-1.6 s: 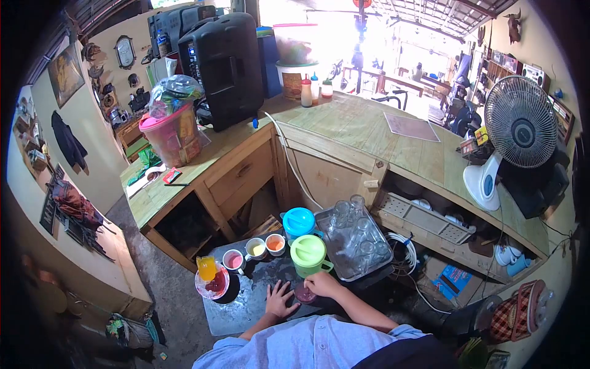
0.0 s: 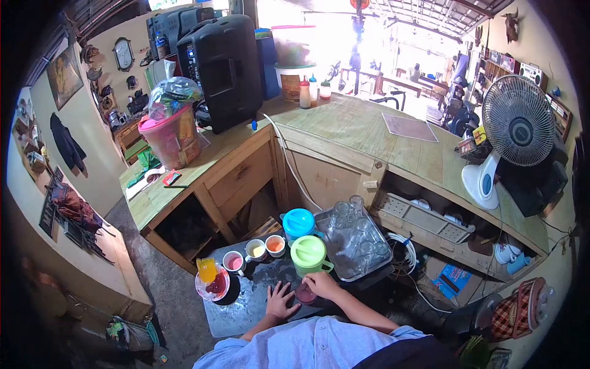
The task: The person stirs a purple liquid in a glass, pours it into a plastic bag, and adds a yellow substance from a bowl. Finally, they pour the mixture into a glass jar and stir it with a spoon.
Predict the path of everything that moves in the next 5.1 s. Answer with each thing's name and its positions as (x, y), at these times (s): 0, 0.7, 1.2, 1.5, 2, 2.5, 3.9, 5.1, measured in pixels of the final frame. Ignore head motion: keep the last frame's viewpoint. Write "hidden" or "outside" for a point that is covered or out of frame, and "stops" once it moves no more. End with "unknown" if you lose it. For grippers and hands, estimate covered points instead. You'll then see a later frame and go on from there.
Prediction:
metal spoon: (305, 286) (306, 289) (306, 289) (306, 289) (305, 289) (305, 289) (305, 287) (293, 291)
glass of purple liquid: (305, 293) (305, 293) (305, 293) (305, 293) (305, 293) (305, 293) (305, 293) (293, 295)

